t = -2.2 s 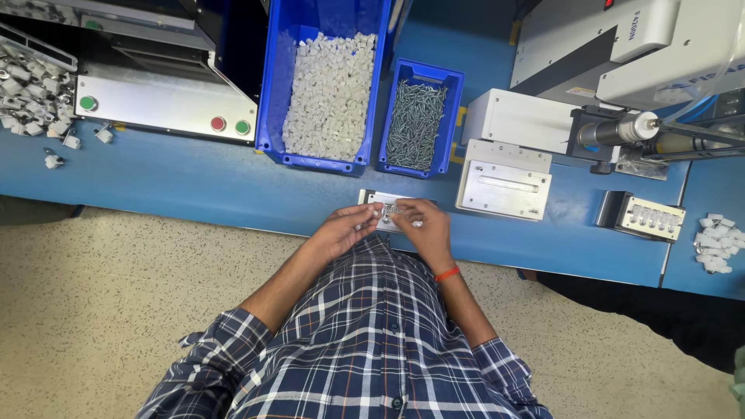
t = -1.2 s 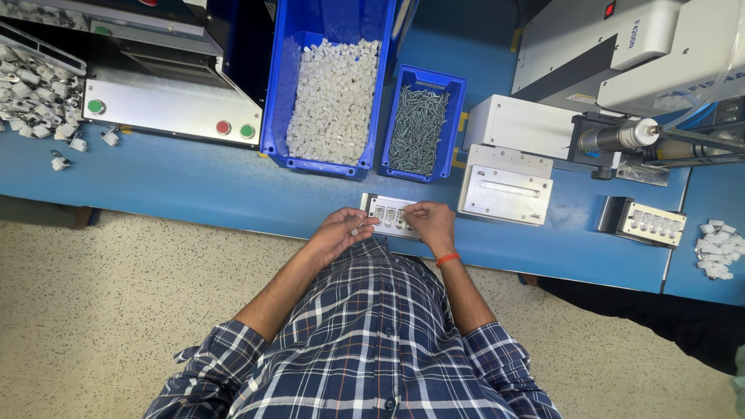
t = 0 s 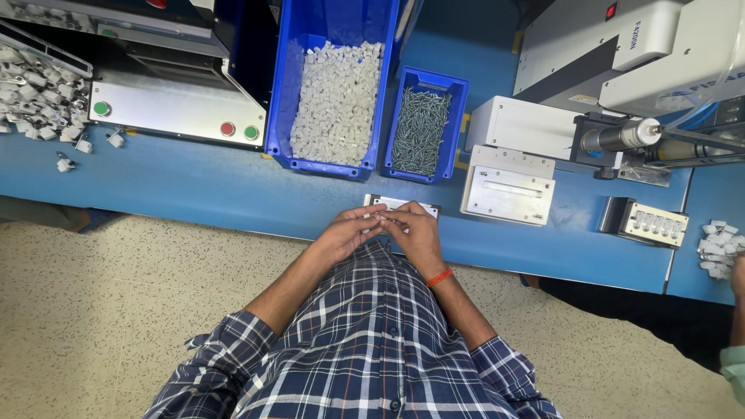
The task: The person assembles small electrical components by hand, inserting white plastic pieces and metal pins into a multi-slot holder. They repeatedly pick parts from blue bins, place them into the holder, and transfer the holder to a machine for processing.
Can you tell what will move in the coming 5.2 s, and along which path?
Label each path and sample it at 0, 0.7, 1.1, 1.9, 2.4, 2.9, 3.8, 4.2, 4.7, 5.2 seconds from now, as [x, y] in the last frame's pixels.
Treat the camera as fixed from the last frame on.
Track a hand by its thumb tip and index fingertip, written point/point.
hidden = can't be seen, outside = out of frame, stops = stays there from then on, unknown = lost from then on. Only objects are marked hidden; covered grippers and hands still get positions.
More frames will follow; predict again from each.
handful of assembled white components: hidden hidden hidden hidden hidden hidden [407, 222] [446, 236] [394, 210] [295, 187]
few small white plastic pieces: [369, 218] [353, 223] [350, 226] [365, 219] [382, 211] hidden hidden hidden hidden hidden
left hand: [376, 216]/[385, 209] [355, 208]/[360, 210] [357, 210]/[364, 209] [364, 214]/[367, 215] [332, 133]/[325, 113] [343, 213]/[346, 202] [396, 214]/[392, 209] [407, 225]/[408, 211] [352, 189]/[372, 191] [291, 165]/[309, 155]
right hand: [382, 225]/[383, 212] [395, 214]/[398, 210] [396, 212]/[398, 207] [375, 218]/[372, 207] [384, 215]/[385, 208] [382, 212]/[385, 208] [416, 233]/[422, 214] [447, 230]/[441, 221] [412, 213]/[419, 200] [291, 202]/[277, 173]

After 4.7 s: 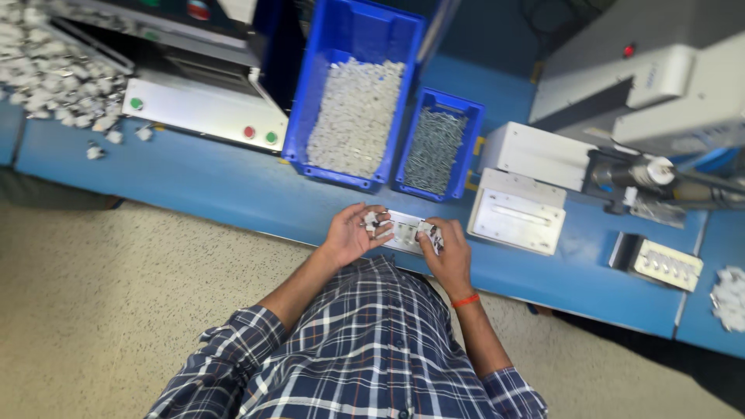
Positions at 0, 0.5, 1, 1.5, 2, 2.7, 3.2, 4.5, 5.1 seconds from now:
white five-slot holder plate: [407, 233] [407, 233] [407, 233] [430, 241] [458, 251] [670, 320] [668, 308] stops
white five-slot holder plate: [668, 267] [668, 267] [668, 267] [668, 267] [668, 267] [668, 267] [661, 264] [497, 207] [510, 206]
handful of assembled white components: [402, 230] [308, 198] [101, 127] hidden hidden hidden hidden hidden hidden
left hand: [363, 205]/[383, 210] [308, 177]/[325, 169] [71, 123]/[77, 110] [120, 152]/[115, 151] [366, 232]/[351, 212] [406, 231]/[384, 204] [433, 227]/[427, 204] [462, 210]/[451, 197] [438, 233]/[430, 224]
right hand: [419, 235]/[428, 224] [303, 212]/[293, 184] [362, 222]/[361, 197] unknown

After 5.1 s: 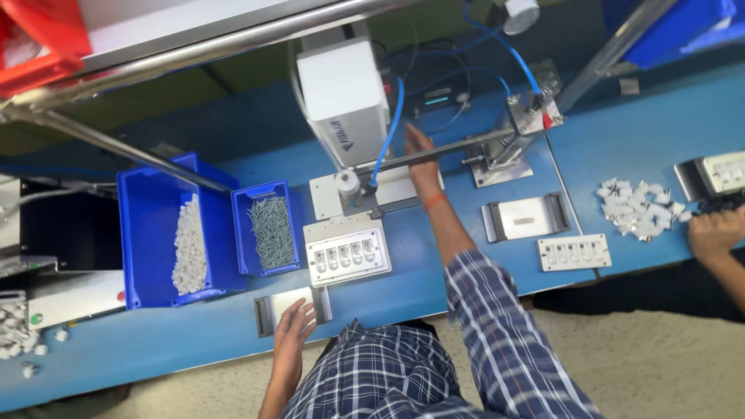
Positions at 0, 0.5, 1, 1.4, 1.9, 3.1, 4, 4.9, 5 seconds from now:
handful of metal pins: hidden hidden hidden [283, 229] [273, 236] [278, 232] [274, 241] [266, 257] [264, 263]
left hand: [300, 309]/[304, 301] [290, 315]/[293, 306] [281, 246]/[275, 237] [289, 233]/[282, 226] [275, 229]/[277, 228] [283, 229]/[279, 227] [280, 236]/[277, 230] [255, 252]/[269, 237] [256, 261]/[269, 245]
right hand: [406, 147]/[408, 129] [414, 154]/[409, 134] [411, 321]/[421, 288] [407, 317]/[418, 285] [403, 315]/[415, 283] [403, 316]/[416, 283] [403, 318]/[418, 284] [403, 318]/[416, 283] [400, 319]/[412, 288]

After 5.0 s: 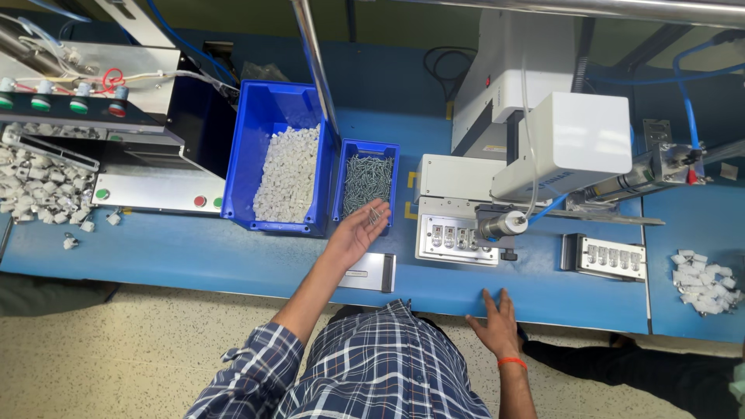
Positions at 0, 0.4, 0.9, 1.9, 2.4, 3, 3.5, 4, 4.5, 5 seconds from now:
handful of metal pins: [372, 218] [380, 254] [385, 265] [383, 263] [392, 262] [389, 260] [385, 260] [386, 267] [382, 263] [380, 269]
left hand: [368, 213]/[380, 202] [378, 246]/[389, 237] [383, 260]/[395, 252] [379, 254]/[397, 245] [387, 259]/[399, 253] [383, 256]/[391, 256] [378, 254]/[386, 253] [381, 257]/[387, 257] [376, 256]/[382, 256] [380, 261]/[388, 260]
right hand: [465, 315]/[483, 291] [410, 285]/[413, 269] [393, 263]/[392, 254] [383, 271]/[385, 261] [399, 259]/[403, 257] [398, 263]/[401, 257] [383, 278]/[386, 266] [395, 270]/[400, 264] [398, 271]/[401, 266] [403, 281]/[407, 273]

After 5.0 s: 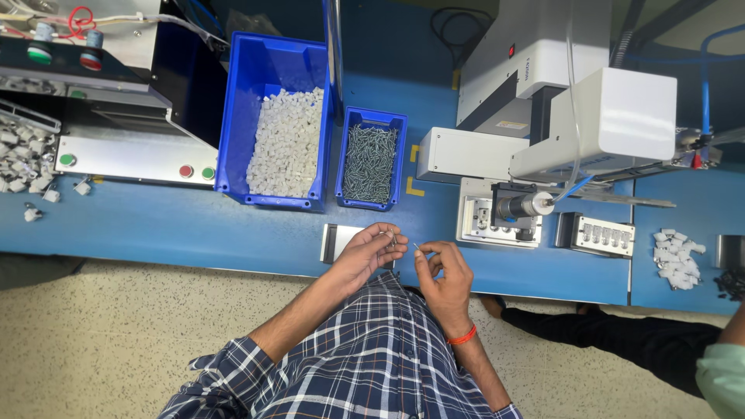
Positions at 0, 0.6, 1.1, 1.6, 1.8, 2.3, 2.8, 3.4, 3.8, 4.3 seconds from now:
handful of metal pins: [389, 241] [384, 245] [397, 251] [433, 259] [434, 262] [406, 250] [404, 250] [426, 251] [415, 250] [407, 250]
left hand: [389, 233]/[397, 232] [388, 238]/[398, 234] [398, 246]/[407, 240] [436, 257]/[441, 245] [442, 262]/[448, 250] [410, 241]/[419, 235] [406, 240]/[416, 236] [427, 240]/[439, 237] [417, 238]/[430, 236] [407, 237]/[422, 236]
right hand: [418, 255]/[422, 247] [495, 239]/[499, 231] [497, 220]/[499, 214] [459, 256]/[456, 246] [453, 261]/[449, 256] [488, 221]/[493, 215] [477, 222]/[481, 215] [442, 252]/[443, 243] [478, 221]/[481, 216] [467, 222]/[470, 213]

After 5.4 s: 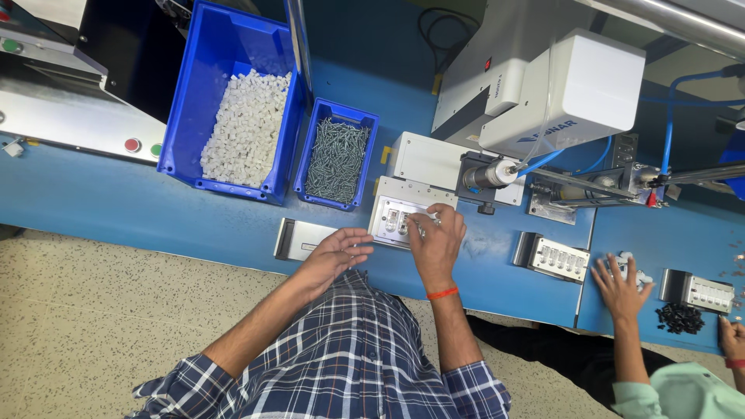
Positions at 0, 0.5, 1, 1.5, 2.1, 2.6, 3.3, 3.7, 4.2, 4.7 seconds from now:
white five-slot holder plate: [416, 225] [416, 225] [416, 225] [416, 225] [416, 225] [416, 225] [406, 213] [335, 235] [315, 242] [306, 242]
handful of metal pins: [350, 248] [363, 251] [400, 216] [393, 210] hidden hidden hidden hidden hidden hidden
left hand: [353, 257]/[364, 232] [359, 262]/[369, 203] [357, 246]/[341, 195] [346, 246]/[337, 207] [348, 246]/[342, 212] [355, 259]/[346, 226] [321, 269]/[306, 241] [236, 208]/[237, 199] [272, 171]/[267, 141] [255, 134]/[264, 132]
right hand: [408, 223]/[412, 218] [368, 256]/[367, 243] [400, 224]/[403, 215] [395, 218]/[398, 211] [407, 235]/[436, 210] [412, 252]/[457, 218] [404, 240]/[414, 179] [339, 259]/[343, 200] [308, 262]/[312, 216] [307, 261]/[318, 230]

